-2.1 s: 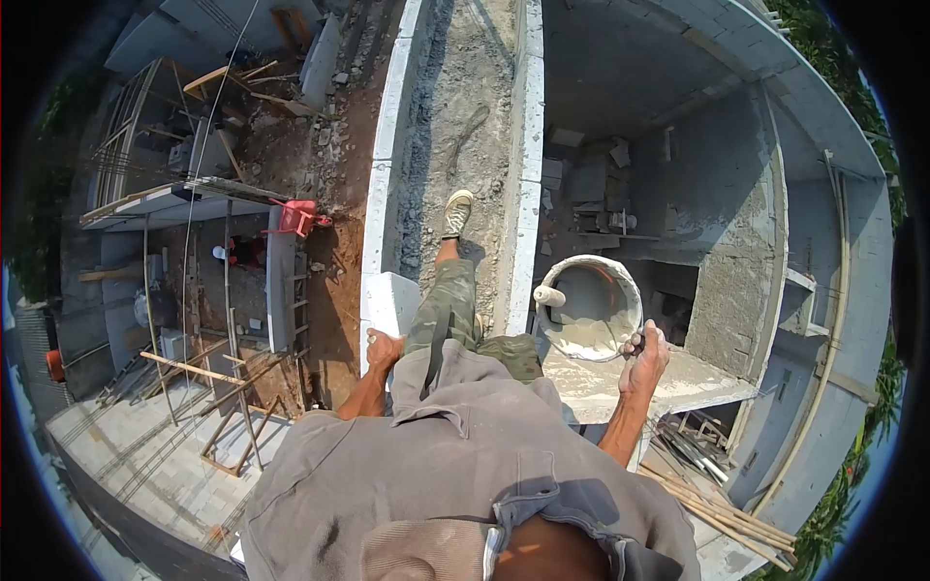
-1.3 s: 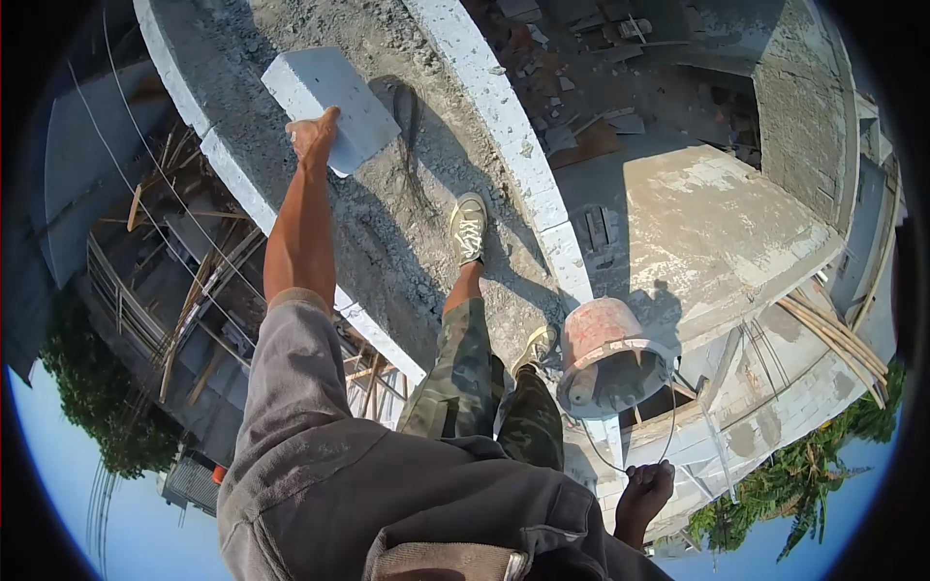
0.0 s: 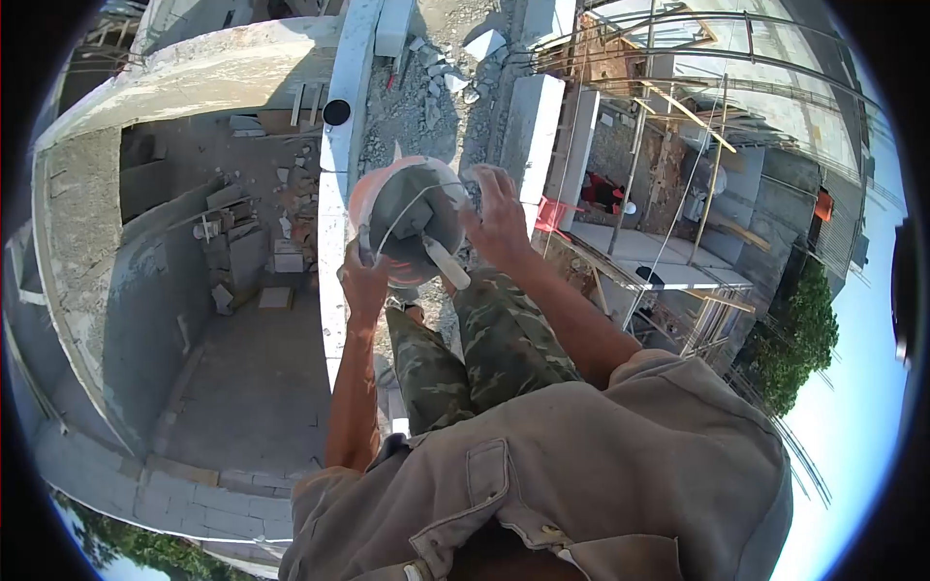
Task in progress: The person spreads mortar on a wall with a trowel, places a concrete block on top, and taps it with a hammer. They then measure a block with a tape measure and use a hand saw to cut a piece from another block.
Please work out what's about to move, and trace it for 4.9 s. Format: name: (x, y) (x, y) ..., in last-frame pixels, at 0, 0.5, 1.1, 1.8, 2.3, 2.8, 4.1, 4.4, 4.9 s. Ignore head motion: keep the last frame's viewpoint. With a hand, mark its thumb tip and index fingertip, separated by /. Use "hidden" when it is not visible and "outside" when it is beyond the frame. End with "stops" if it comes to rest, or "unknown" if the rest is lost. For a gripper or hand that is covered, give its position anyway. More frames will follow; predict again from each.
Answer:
mortar bucket with wire handle: (411, 221) (427, 175) (420, 134) (437, 148) (433, 145) (424, 130) (438, 143) stops
mortar trowel with wooden handle: (427, 241) (435, 193) (433, 138) (443, 147) (448, 161) (454, 185) (438, 165) (447, 162) (548, 133)
left hand: (383, 255)/(368, 248) (398, 192)/(389, 188) (397, 141)/(388, 136) (413, 147)/(413, 136) (407, 142)/(405, 132) (395, 121)/(392, 114) (417, 137)/(412, 124) (414, 134)/(408, 125) (411, 132)/(405, 123)
right hand: (455, 216)/(465, 192) (444, 207)/(453, 213) (448, 158)/(451, 146) (450, 165)/(451, 161) (456, 184)/(456, 179) (456, 222)/(464, 208) (453, 185)/(445, 181) (466, 192)/(459, 185) (519, 153)/(537, 147)

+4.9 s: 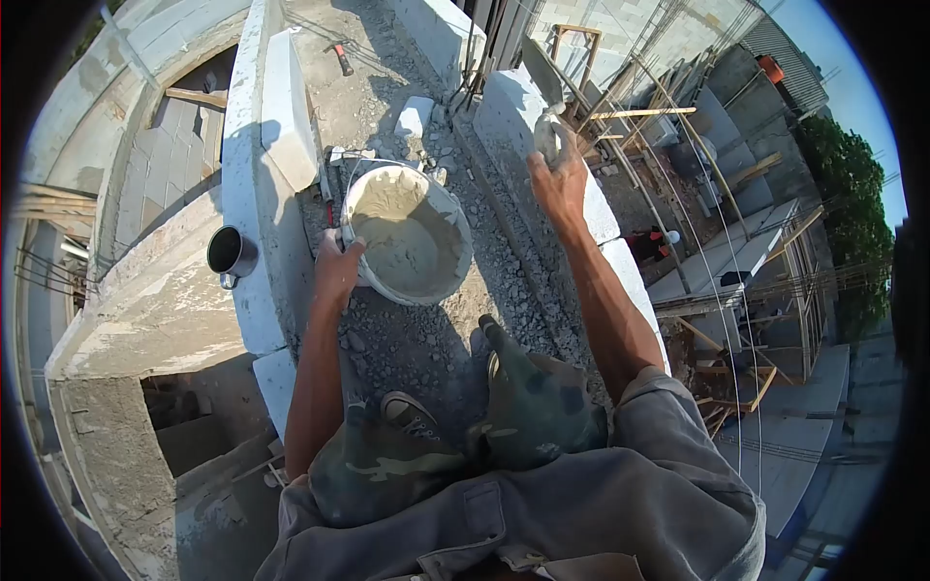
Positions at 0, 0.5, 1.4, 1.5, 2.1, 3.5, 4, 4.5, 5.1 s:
mortar trowel with wooden handle: (546, 96) (528, 153) (445, 266) (444, 266) (575, 230) (603, 282) (452, 243) (449, 277) (642, 309)
right hand: (536, 159)/(553, 133) (509, 231)/(529, 195) (478, 282)/(468, 280) (494, 288)/(478, 287) (551, 308)/(574, 276) (578, 365)/(600, 338) (490, 309)/(487, 278) (494, 299)/(481, 298) (620, 410)/(635, 382)

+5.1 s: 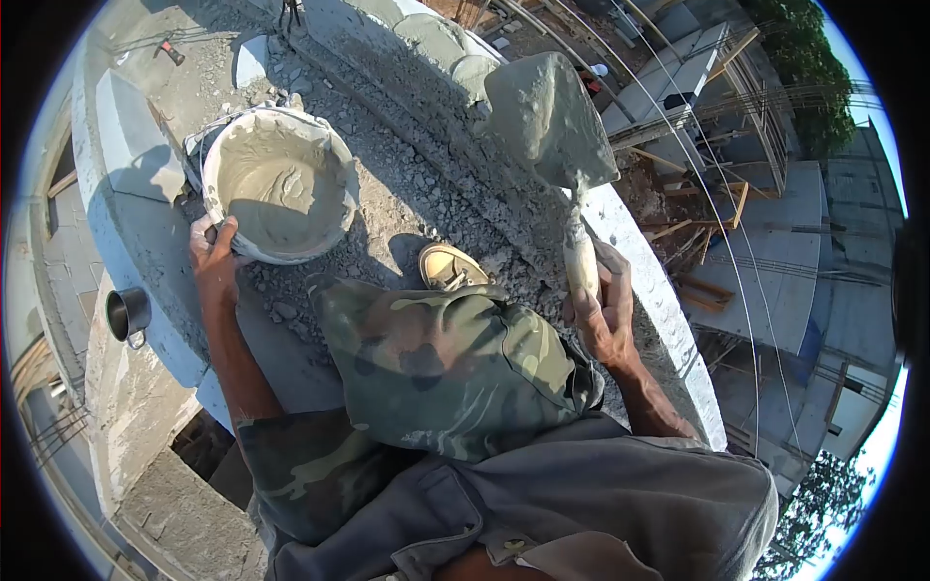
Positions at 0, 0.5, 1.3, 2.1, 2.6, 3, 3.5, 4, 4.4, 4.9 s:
mortar bucket with wire handle: (280, 186) (281, 188) (281, 186) (284, 186) (286, 186) (282, 187) (277, 184) (262, 192) (266, 190) (272, 189)
mortar trowel with wooden handle: (562, 153) (569, 231) (309, 185) (569, 176) (586, 274) (434, 173) (305, 204) outside (475, 53) (475, 107)
right hand: (575, 290)/(586, 247) (568, 317)/(585, 293) (353, 210)/(351, 186) (577, 307)/(572, 264) (570, 338)/(591, 318) (488, 269)/(490, 224) (349, 219)/(349, 214) (370, 15)/outside (512, 135)/(520, 136) (542, 223)/(536, 174)

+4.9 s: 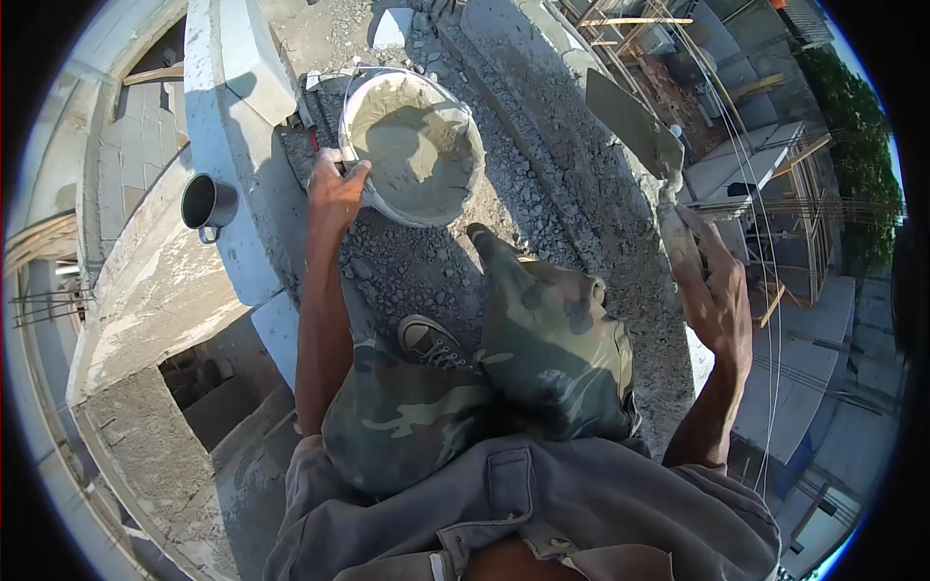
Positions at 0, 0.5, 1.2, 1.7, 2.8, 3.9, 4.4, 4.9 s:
mortar trowel with wooden handle: (650, 153) (460, 169) (674, 224) (674, 210) (440, 171) outside (509, 78) (449, 184)
left hand: (363, 163)/(348, 161) (375, 161)/(361, 159) (370, 164)/(356, 163) (366, 166)/(354, 161) (384, 169)/(366, 161) (367, 165)/(341, 156) (367, 165)/(350, 160) (386, 165)/(375, 157)
right hand: (675, 253)/(673, 217) (521, 207)/(503, 186) (676, 307)/(689, 276) (672, 283)/(685, 251) (480, 197)/(476, 184) (531, 30)/(536, 28) (580, 152)/(566, 115) (493, 205)/(478, 198)

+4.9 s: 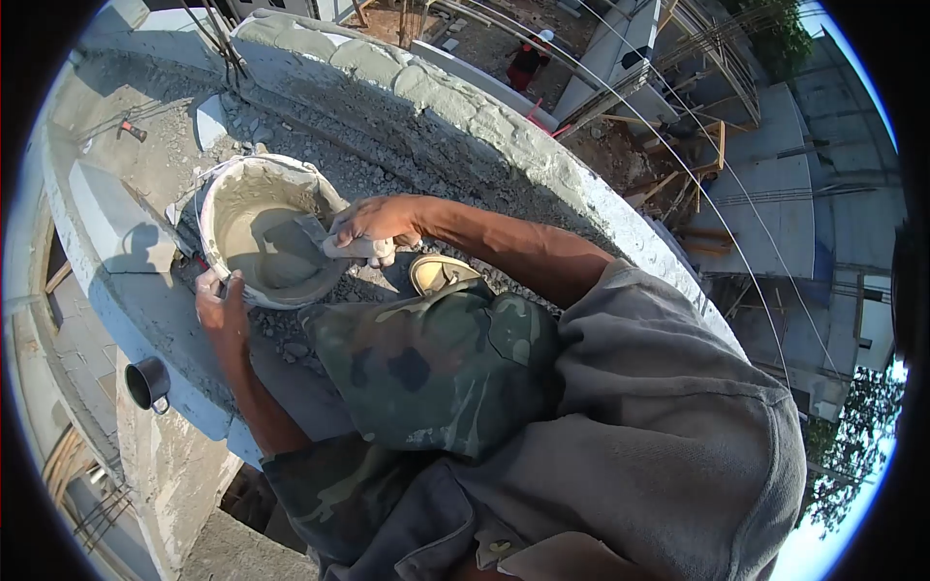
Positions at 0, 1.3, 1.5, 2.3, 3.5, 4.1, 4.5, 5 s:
mortar bucket with wire handle: (275, 232) (239, 264) stops
mortar trowel with wooden handle: (311, 241) (568, 247) (575, 281) (400, 314) (292, 261) stops
long white concrete block: (119, 221) (119, 221) (119, 221) (119, 221) (119, 221) (119, 222) (130, 199) (150, 150)
left hand: (237, 273)/(230, 268) (431, 538)/(416, 516) (482, 540)/(466, 524) (493, 543)/(474, 527) (51, 263)/(47, 281) (81, 248)/(69, 264) stops
right hand: (345, 243)/(334, 242) (576, 322)/(591, 276) (569, 326)/(602, 294) (457, 381)/(457, 314) (92, 204)/(111, 178) (90, 241)/(105, 194) (109, 210)/(125, 166) (145, 151)/(144, 121)

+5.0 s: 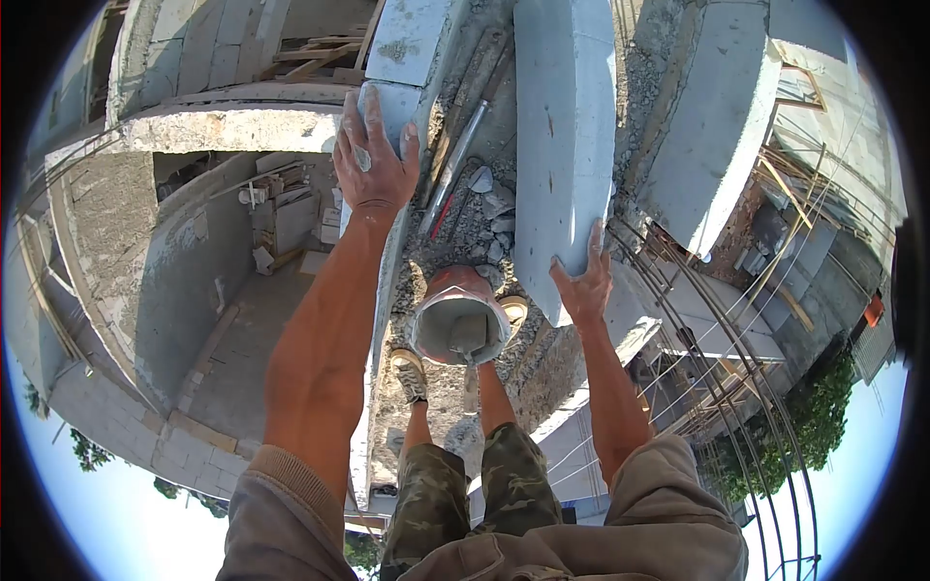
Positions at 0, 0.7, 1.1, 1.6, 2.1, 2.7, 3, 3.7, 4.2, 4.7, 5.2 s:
long white concrete block: (564, 145) (570, 166) (572, 172) (595, 351) (590, 572) (616, 477) (607, 434) (603, 425) stops
left hand: (406, 129)/(370, 90) (407, 127)/(375, 88) (409, 127)/(372, 89) (395, 129)/(356, 90) (302, 464)/(286, 438) (366, 509)/(356, 497) (377, 510)/(368, 500) (380, 504)/(371, 496) (380, 501)/(373, 492) (382, 500)/(374, 491) (388, 494)/(380, 484)
right hand: (552, 263)/(597, 219) (564, 170)/(630, 148) (566, 194)/(634, 154) (554, 508)/(647, 478) outside (590, 514)/(638, 509) (585, 475)/(637, 468) (583, 461)/(635, 453) (582, 461)/(634, 452) (582, 460)/(634, 451) (592, 471)/(616, 461)

